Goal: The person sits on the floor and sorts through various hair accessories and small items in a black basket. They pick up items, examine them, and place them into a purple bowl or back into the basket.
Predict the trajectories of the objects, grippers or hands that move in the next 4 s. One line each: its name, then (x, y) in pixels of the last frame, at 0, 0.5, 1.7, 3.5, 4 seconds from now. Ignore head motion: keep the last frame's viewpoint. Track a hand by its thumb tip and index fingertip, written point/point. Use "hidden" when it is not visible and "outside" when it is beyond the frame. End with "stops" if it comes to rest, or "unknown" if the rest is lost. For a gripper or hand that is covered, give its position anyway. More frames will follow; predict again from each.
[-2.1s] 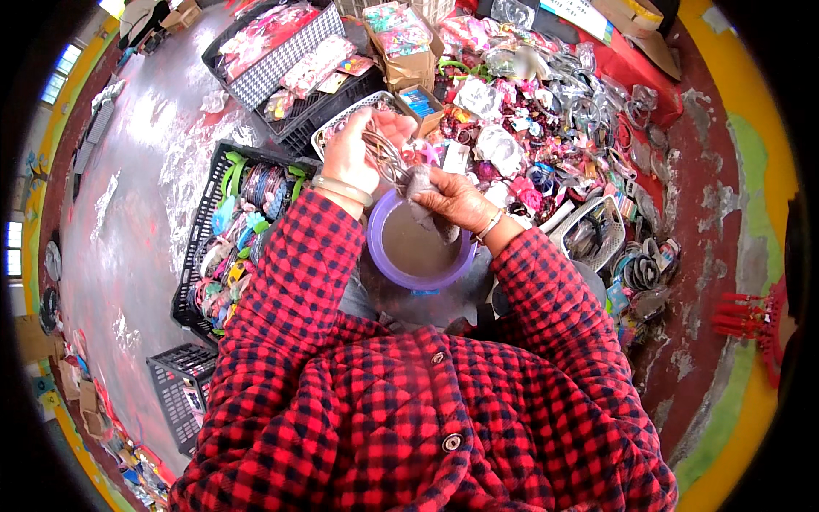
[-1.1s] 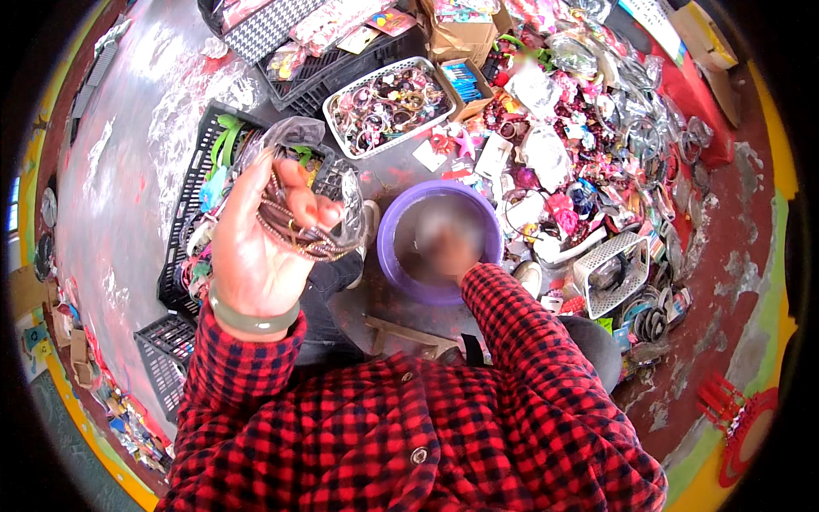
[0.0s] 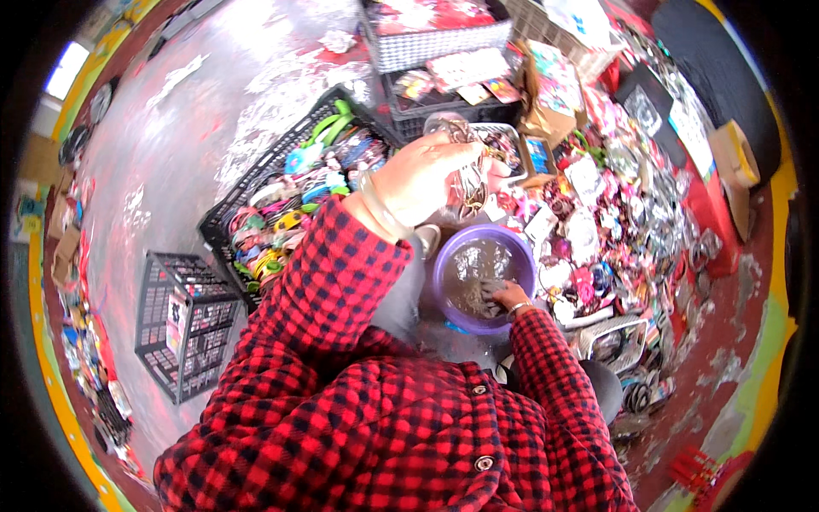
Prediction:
bunch of thin brown headbands: (466, 173) (256, 206) (344, 217) hidden hidden
grey cleaning cloth: (482, 297) (503, 291) (511, 298) (508, 295) (497, 292)
left hand: (475, 147)/(490, 157) (281, 205)/(288, 197) (373, 226)/(367, 227) (349, 182)/(350, 189) (490, 261)/(508, 273)
right hand: (490, 296)/(492, 286) (502, 289)/(499, 284) (498, 302)/(500, 296) (518, 279)/(515, 273) (518, 277)/(509, 271)

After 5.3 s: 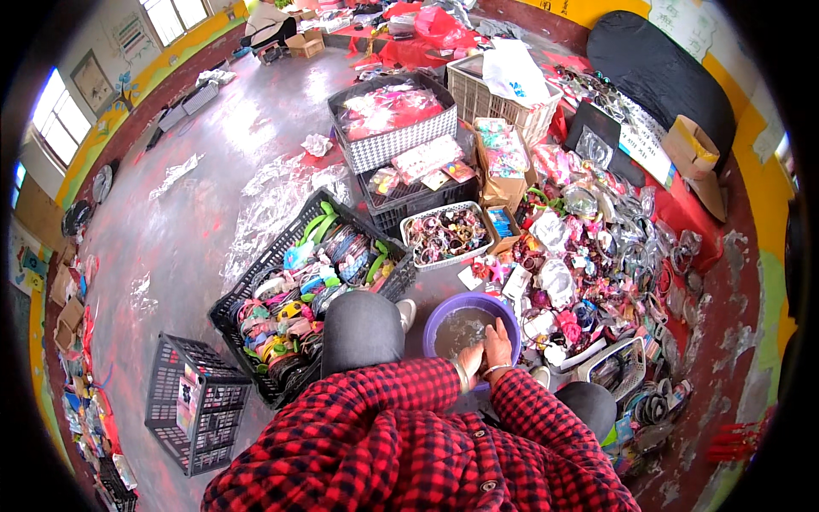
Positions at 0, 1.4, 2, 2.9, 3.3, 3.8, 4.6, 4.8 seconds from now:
left hand: (489, 334)/(498, 342) (474, 320)/(482, 331) (480, 334)/(491, 342) (477, 326)/(484, 340) (472, 321)/(479, 334) (485, 335)/(486, 344) (482, 317)/(490, 326) (483, 310)/(499, 319)
right hand: (492, 328)/(496, 319) (481, 335)/(479, 327) (490, 335)/(489, 329) (488, 331)/(475, 331) (483, 337)/(473, 340) (475, 340)/(470, 340) (484, 324)/(478, 330) (499, 322)/(486, 318)

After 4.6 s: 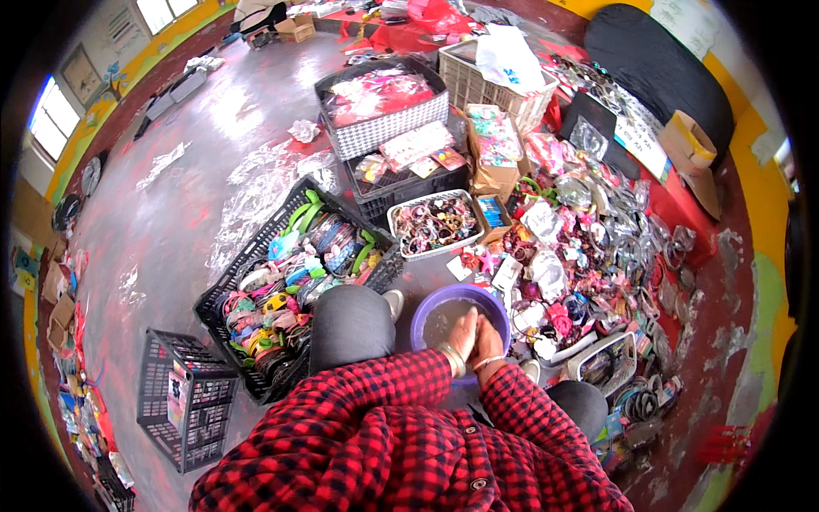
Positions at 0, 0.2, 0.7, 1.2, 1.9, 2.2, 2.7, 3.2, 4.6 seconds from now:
grey cleaning cloth: hidden (478, 332) hidden hidden hidden hidden (484, 313) (495, 301) (469, 281)
left hand: (473, 312)/(481, 321) (474, 304)/(491, 314) (489, 317)/(491, 325) (484, 329)/(486, 335) (485, 323)/(488, 329) (485, 320)/(487, 326) (491, 310)/(500, 303) (437, 270)/(441, 272) (462, 273)/(470, 259)
right hand: (475, 319)/(468, 324) (490, 317)/(477, 311) (494, 309)/(471, 313) (486, 319)/(471, 326) (490, 320)/(477, 325) (488, 316)/(475, 320) (496, 312)/(491, 299) (553, 309)/(552, 308) (532, 306)/(533, 304)

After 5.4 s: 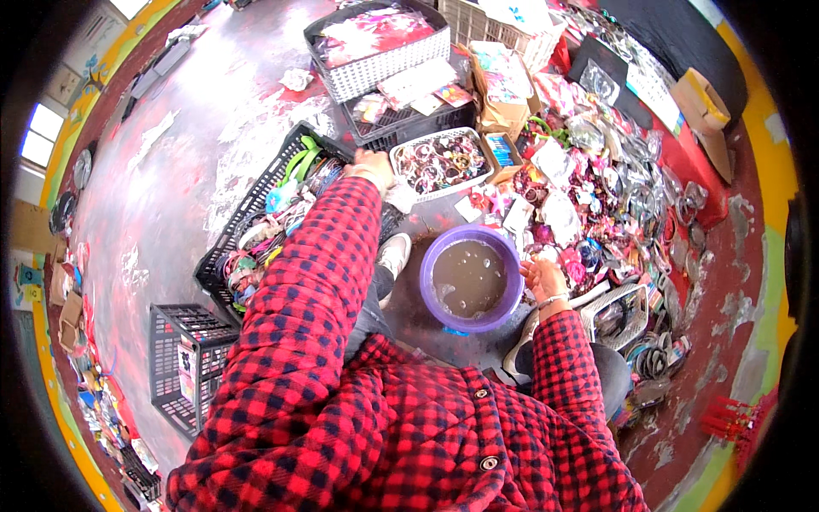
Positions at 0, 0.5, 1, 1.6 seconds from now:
purple plastic basin: (471, 278) (471, 278) (461, 291) (479, 294)
left hand: (381, 171)/(379, 164) (425, 204)/(425, 185) (369, 297)/(377, 272) (389, 331)/(390, 317)
right hand: (532, 260)/(529, 256) (525, 275)/(528, 267) (496, 324)/(496, 319) (522, 325)/(518, 318)

